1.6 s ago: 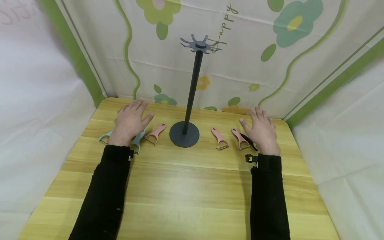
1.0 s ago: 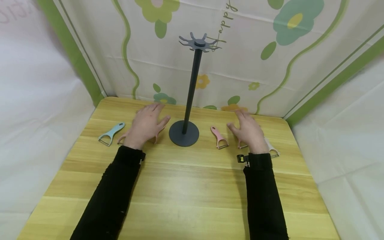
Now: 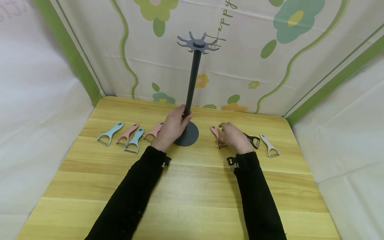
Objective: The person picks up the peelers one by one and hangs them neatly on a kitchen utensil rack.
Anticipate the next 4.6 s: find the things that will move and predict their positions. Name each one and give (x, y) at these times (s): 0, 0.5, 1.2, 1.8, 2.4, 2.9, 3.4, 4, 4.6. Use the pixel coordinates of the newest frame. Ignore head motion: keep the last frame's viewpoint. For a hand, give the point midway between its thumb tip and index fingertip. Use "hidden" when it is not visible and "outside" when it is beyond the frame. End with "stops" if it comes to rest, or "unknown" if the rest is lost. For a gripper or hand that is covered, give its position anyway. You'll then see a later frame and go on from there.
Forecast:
pink peeler: (218, 136) (218, 136) (220, 135) (219, 123) (218, 111) (217, 102) (217, 93) (216, 83) (216, 74)
left hand: (191, 115) (193, 120) (193, 126) stops
right hand: (216, 130) (217, 137) (218, 134) (218, 124) (217, 111) (218, 102) (218, 93) (217, 83) (217, 75)

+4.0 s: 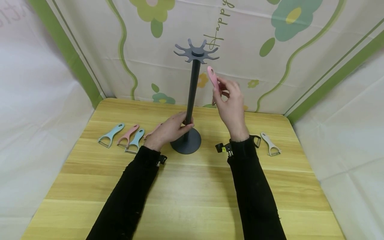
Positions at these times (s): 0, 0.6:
pink peeler: (215, 82) (214, 73)
right hand: (215, 83) (215, 74)

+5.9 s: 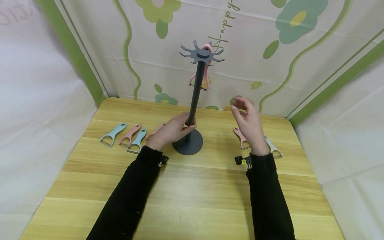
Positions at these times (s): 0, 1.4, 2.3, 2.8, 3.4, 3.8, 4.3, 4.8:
pink peeler: (242, 138) (242, 138) (241, 137) (241, 137) (240, 133) (239, 128) (238, 122) (236, 116)
right hand: (234, 102) (240, 119) (240, 130) (240, 135) (239, 131) (239, 127) (240, 121) (238, 115)

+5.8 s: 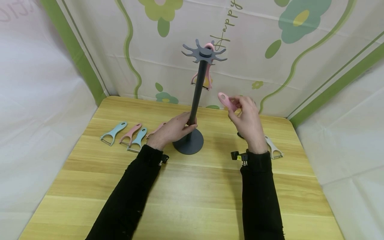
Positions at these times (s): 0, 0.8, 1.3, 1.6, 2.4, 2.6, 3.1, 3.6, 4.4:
pink peeler: (231, 106) (231, 91) (232, 83) (233, 78) (236, 63) (234, 62) (230, 62) (226, 65) (219, 71)
right hand: (232, 105) (232, 89) (235, 81) (236, 76) (238, 61) (236, 59) (232, 59) (227, 62) (220, 69)

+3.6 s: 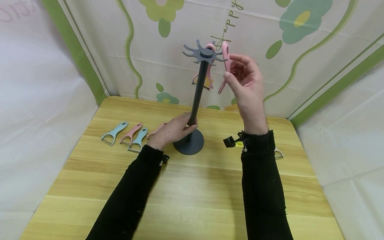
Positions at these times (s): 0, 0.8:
pink peeler: (227, 65) (220, 71)
right hand: (228, 63) (220, 69)

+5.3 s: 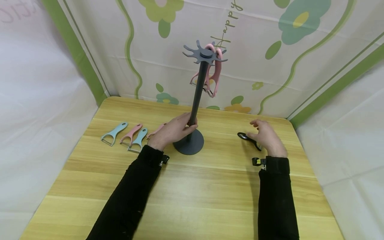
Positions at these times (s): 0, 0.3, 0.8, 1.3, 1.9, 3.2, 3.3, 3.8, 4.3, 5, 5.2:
black peeler: (249, 139) (249, 140) (249, 139) (248, 142) (247, 143) (246, 124) (247, 122) (246, 117) (244, 115) (242, 109) (241, 106)
right hand: (250, 129) (250, 132) (250, 137) (249, 142) (247, 143) (247, 123) (247, 121) (247, 115) (245, 113) (242, 106) (241, 104)

